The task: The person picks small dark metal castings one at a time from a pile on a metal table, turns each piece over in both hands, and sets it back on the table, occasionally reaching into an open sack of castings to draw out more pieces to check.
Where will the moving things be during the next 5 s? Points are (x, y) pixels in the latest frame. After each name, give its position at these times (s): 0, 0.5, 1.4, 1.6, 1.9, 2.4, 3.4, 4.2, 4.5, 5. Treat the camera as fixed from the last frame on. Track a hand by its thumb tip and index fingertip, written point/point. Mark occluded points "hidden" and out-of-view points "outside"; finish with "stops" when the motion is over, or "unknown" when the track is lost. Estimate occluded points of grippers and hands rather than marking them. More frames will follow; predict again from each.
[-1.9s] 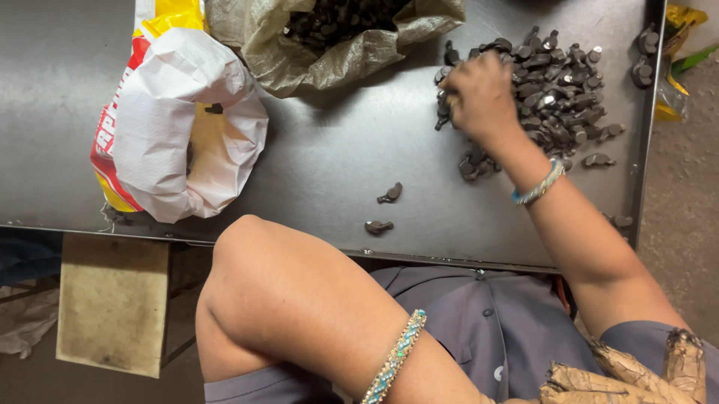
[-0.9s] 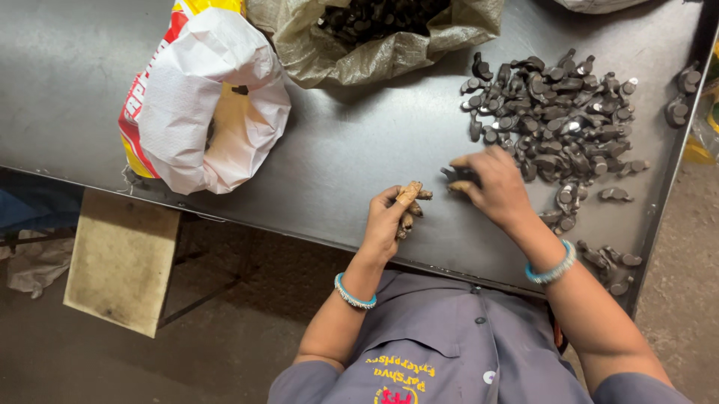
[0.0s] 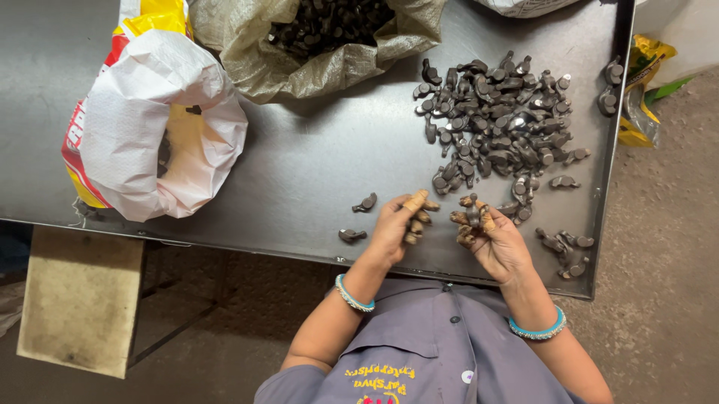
handful of dark metal castings: (474, 215) (416, 207) (411, 215) (415, 221) (421, 223) (406, 202) (399, 205) (414, 160) hidden hidden
dark metal casting: (442, 183) (443, 182) (450, 212) (451, 217) (455, 216) (413, 197) hidden hidden hidden hidden
dark metal casting: hidden hidden hidden hidden (435, 190) (435, 190) (462, 209) hidden hidden hidden
handful of dark metal castings: hidden hidden hidden hidden hidden hidden hidden hidden (462, 162) (453, 201)
left hand: (421, 195)/(431, 206) (420, 181)/(432, 186) (424, 197)/(431, 192) (433, 203)/(441, 194) (439, 210)/(442, 206) (397, 184)/(410, 184) (383, 186)/(401, 186) (398, 136)/(419, 136) outside (427, 128)/(421, 94)
right hand: (484, 214)/(466, 204) (462, 198)/(458, 178) (461, 223)/(466, 206) (465, 221)/(466, 207) (470, 216)/(460, 207) (450, 211)/(457, 194) (475, 212)/(458, 200) (458, 179)/(465, 160) (437, 180)/(446, 158) (458, 220)/(461, 207)

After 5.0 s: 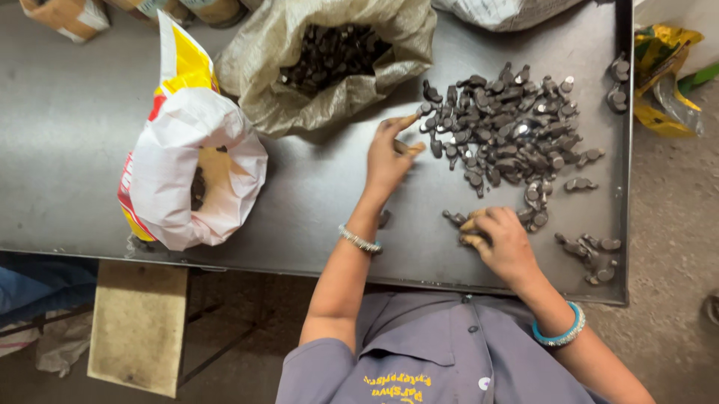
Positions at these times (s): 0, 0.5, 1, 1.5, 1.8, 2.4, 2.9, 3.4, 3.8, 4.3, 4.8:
handful of dark metal castings: (458, 220) (466, 226) (491, 233) (448, 230) (439, 217) (430, 219) (457, 223) (459, 231) (424, 221) (429, 215) (427, 213)
dark metal casting: hidden hidden hidden (460, 188) (470, 194) (486, 218) (508, 219) (471, 221) hidden hidden hidden
dark metal casting: hidden hidden hidden hidden hidden hidden hidden hidden (484, 212) (487, 215) (503, 215)
left hand: (425, 148)/(416, 115) (446, 173)/(446, 111) (454, 212)/(447, 175) (430, 203)/(455, 217) (439, 200)/(445, 194) (448, 221)/(446, 201) (475, 232)/(475, 210) (452, 205)/(472, 214) (431, 201)/(434, 193) (447, 216)/(445, 196) (445, 222)/(443, 198)
right hand: (466, 240)/(467, 225) (460, 235)/(470, 215) (507, 228)/(485, 218) (469, 221)/(468, 210) (478, 204)/(473, 182) (485, 229)/(494, 211) (523, 213)/(506, 209) (493, 225)/(484, 209) (485, 224)/(484, 199) (492, 227)/(501, 206) (517, 214)/(503, 204)

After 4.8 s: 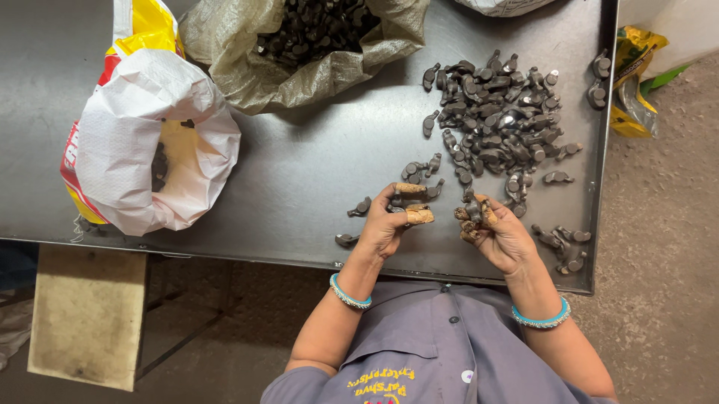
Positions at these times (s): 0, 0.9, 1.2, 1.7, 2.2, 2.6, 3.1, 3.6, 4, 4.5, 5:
handful of dark metal castings: (399, 204) (393, 208) (403, 211) (416, 214) (421, 218) (402, 204) (378, 201) (400, 211) (409, 220) (415, 222) (413, 193)
dark metal casting: hidden (433, 208) (443, 207) (453, 199) (455, 204) (410, 195) hidden hidden hidden hidden hidden
dark metal casting: hidden hidden hidden hidden hidden hidden (441, 197) (451, 209) (460, 204) (465, 208) hidden
left hand: (417, 214)/(415, 189) (402, 180)/(405, 163) (413, 189)/(416, 168) (431, 195)/(435, 187) (436, 200)/(437, 198) (390, 185)/(402, 186) (358, 174)/(383, 182) (412, 190)/(414, 171) (426, 202)/(426, 185) (426, 204)/(430, 197) (407, 159)/(419, 171)
right hand: (486, 208)/(473, 198) (432, 218)/(435, 204) (449, 216)/(454, 197) (471, 205)/(469, 191) (472, 200)/(461, 196) (457, 199)/(452, 190) (430, 217)/(426, 205) (445, 223)/(459, 197) (468, 212)/(474, 195) (481, 210)/(470, 200) (451, 201)/(458, 184)

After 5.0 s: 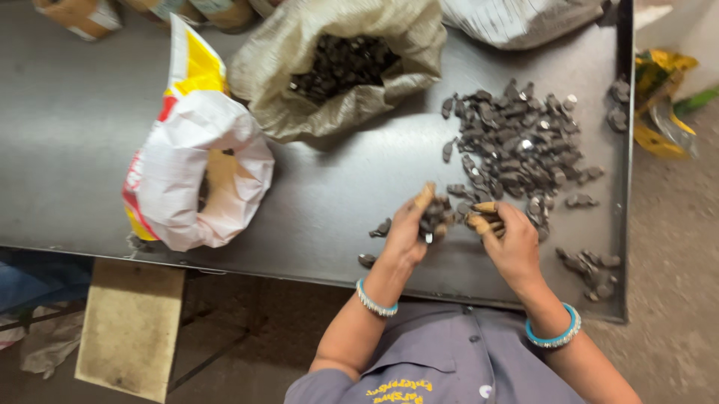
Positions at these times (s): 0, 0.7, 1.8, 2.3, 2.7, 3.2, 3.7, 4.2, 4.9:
dark metal casting: (464, 210) (467, 218) (477, 231) (443, 196) hidden hidden hidden hidden hidden
dark metal casting: hidden hidden (464, 189) (478, 194) (490, 208) (505, 226) (490, 225) (475, 234) (438, 223)
left hand: (427, 184)/(440, 195) (410, 120)/(401, 107) (459, 219)/(454, 225) (464, 190)/(464, 182) (497, 146)/(495, 111) (493, 169)/(494, 147) (485, 236)/(476, 215) (461, 229)/(461, 227) (450, 241)/(432, 212)
right hand: (473, 225)/(480, 208) (476, 229)/(480, 213) (495, 225)/(480, 230) (485, 205)/(488, 190) (477, 245)/(470, 223) (519, 222)/(524, 210) (513, 224)/(521, 212) (500, 229)/(494, 226) (528, 233)/(522, 205)

